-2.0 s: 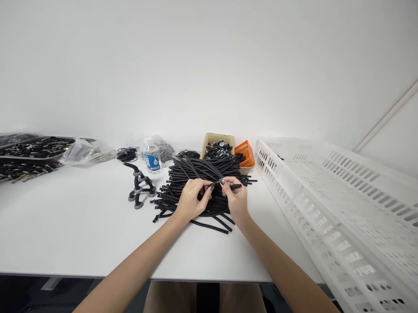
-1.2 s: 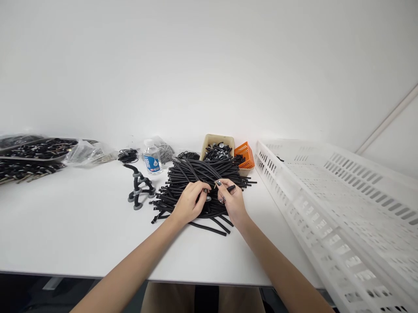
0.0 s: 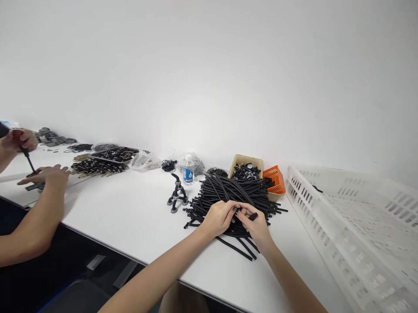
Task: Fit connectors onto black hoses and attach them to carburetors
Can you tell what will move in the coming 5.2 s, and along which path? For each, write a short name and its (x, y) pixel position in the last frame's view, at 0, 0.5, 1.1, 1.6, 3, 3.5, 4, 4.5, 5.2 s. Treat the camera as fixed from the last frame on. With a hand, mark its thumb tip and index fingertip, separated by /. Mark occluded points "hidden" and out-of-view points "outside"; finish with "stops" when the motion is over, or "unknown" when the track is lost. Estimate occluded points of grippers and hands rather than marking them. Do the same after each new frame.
metal cap connector with curved black sleeve: (250, 217) (252, 213) (251, 214) (250, 215) (254, 212) (255, 214) (251, 215) (248, 214) (257, 212)
metal cap connector with curved black sleeve: (234, 215) (238, 214) (238, 214) (238, 214) (238, 205) (241, 204) hidden hidden (242, 205)
left hand: (234, 207)/(239, 209) (159, 195)/(163, 195) (172, 182)/(173, 179) (227, 216)/(231, 205) (234, 202)/(234, 209) (239, 207)/(245, 198) (227, 195)/(229, 192) (234, 204)/(242, 197) (239, 209)/(240, 209)
right hand: (236, 211)/(234, 206) (240, 207)/(239, 204) (239, 208)/(238, 205) (238, 208)/(237, 207) (247, 203)/(251, 215) (247, 204)/(252, 218) (249, 202)/(255, 216) (248, 204)/(254, 218) (254, 201)/(250, 211)

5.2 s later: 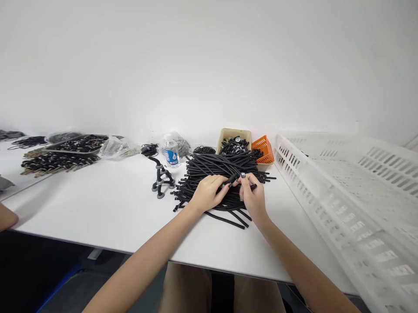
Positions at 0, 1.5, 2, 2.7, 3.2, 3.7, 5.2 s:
metal cap connector with curved black sleeve: (246, 184) (241, 184) (232, 184) (233, 184) (234, 185) (234, 186) hidden
metal cap connector with curved black sleeve: (231, 180) (220, 175) (223, 178) (224, 179) (226, 182) (226, 182) (233, 187)
left hand: (228, 185)/(229, 184) (218, 176)/(221, 166) (221, 180)/(225, 166) (221, 181)/(229, 169) (224, 186)/(233, 173) (225, 185)/(233, 172) (224, 187)/(231, 180)
right hand: (243, 174)/(239, 185) (238, 180)/(234, 177) (230, 181)/(232, 173) (230, 181)/(232, 180) stops

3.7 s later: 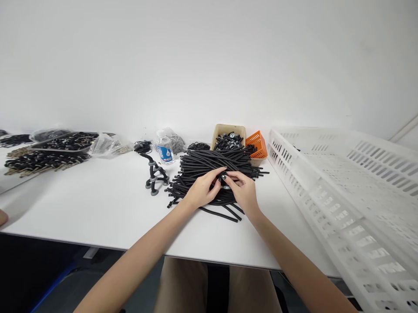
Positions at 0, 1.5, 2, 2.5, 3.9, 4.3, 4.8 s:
metal cap connector with curved black sleeve: (227, 181) hidden hidden hidden (245, 227) (246, 223) (280, 209)
metal cap connector with curved black sleeve: (219, 177) (227, 182) (212, 215) (212, 222) (213, 213) stops
grey metal carburetor: hidden (98, 188) (98, 188) (98, 188) (111, 185) (157, 262) (262, 251)
left hand: (218, 181)/(226, 168) (217, 182)/(224, 176) (207, 218)/(214, 211) (206, 230)/(214, 219) (110, 190)/(111, 194) (170, 236)/(165, 243) (264, 232)/(253, 210)

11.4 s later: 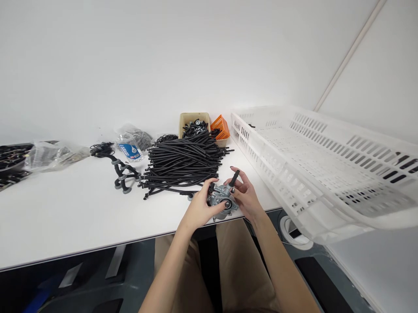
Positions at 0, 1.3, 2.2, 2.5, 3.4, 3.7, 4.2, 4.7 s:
left hand: (224, 203)/(219, 181) (223, 200)/(218, 182) (222, 196)/(218, 184) (221, 195)/(218, 184) stops
right hand: (231, 187)/(231, 168) (227, 184)/(223, 185) (230, 180)/(222, 180) (229, 181)/(222, 178) (228, 187)/(222, 180) (228, 187)/(225, 175) stops

